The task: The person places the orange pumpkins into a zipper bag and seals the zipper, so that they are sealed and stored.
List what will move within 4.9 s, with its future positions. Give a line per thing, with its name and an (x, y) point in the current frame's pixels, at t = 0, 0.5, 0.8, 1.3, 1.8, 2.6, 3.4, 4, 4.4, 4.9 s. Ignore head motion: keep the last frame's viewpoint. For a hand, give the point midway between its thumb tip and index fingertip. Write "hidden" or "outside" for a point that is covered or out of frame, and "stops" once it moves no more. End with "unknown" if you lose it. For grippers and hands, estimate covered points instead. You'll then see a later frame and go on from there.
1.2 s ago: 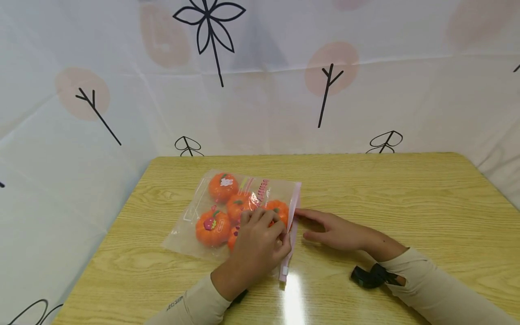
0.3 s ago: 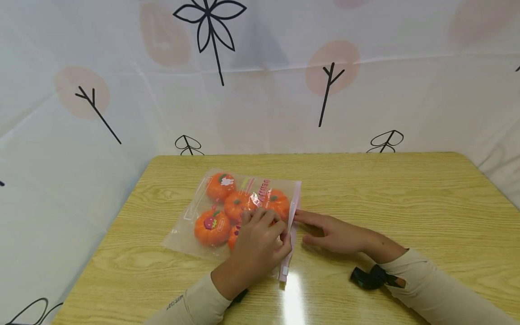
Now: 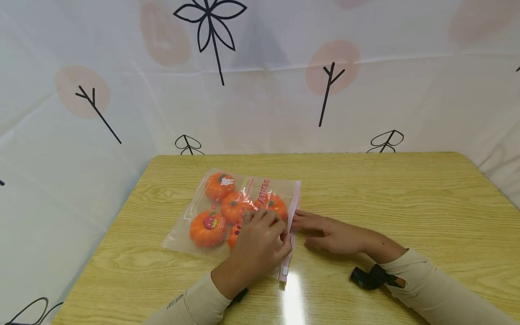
clear zipper bag with pink seal: (238, 218) (238, 217) (238, 214) (238, 210) (238, 209) (240, 206) (241, 206) (241, 206) (242, 207) (246, 209)
small orange pumpkin: (273, 207) (273, 206) (272, 203) (270, 198) (271, 198) (271, 195) (271, 195) (272, 195) (274, 196) (277, 197)
left hand: (292, 239) (296, 232) (295, 232) (294, 227) (292, 229) (301, 244) (301, 242) (302, 244) (303, 246) (305, 252)
right hand: (302, 232) (305, 224) (311, 223) (307, 250) (302, 256) (304, 240) (304, 242) (303, 242) (307, 237) (309, 233)

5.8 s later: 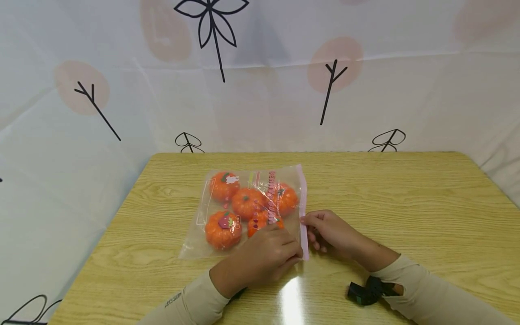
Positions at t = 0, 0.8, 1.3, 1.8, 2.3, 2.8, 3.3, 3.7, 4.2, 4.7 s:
clear zipper bag with pink seal: (250, 210) (252, 212) (253, 212) (254, 214) (256, 215) stops
small orange pumpkin: (283, 199) (284, 200) (286, 201) (288, 204) (290, 206) (290, 205) (289, 205) (289, 205) (289, 206) (292, 208)
left hand: (308, 260) (309, 264) (308, 268) (310, 272) (311, 277) (310, 278) (309, 279) (308, 280) (307, 282) (307, 286)
right hand: (311, 227) (312, 225) (313, 224) (315, 221) (317, 219) (318, 216) (318, 213) (319, 212) (319, 210) (322, 205)

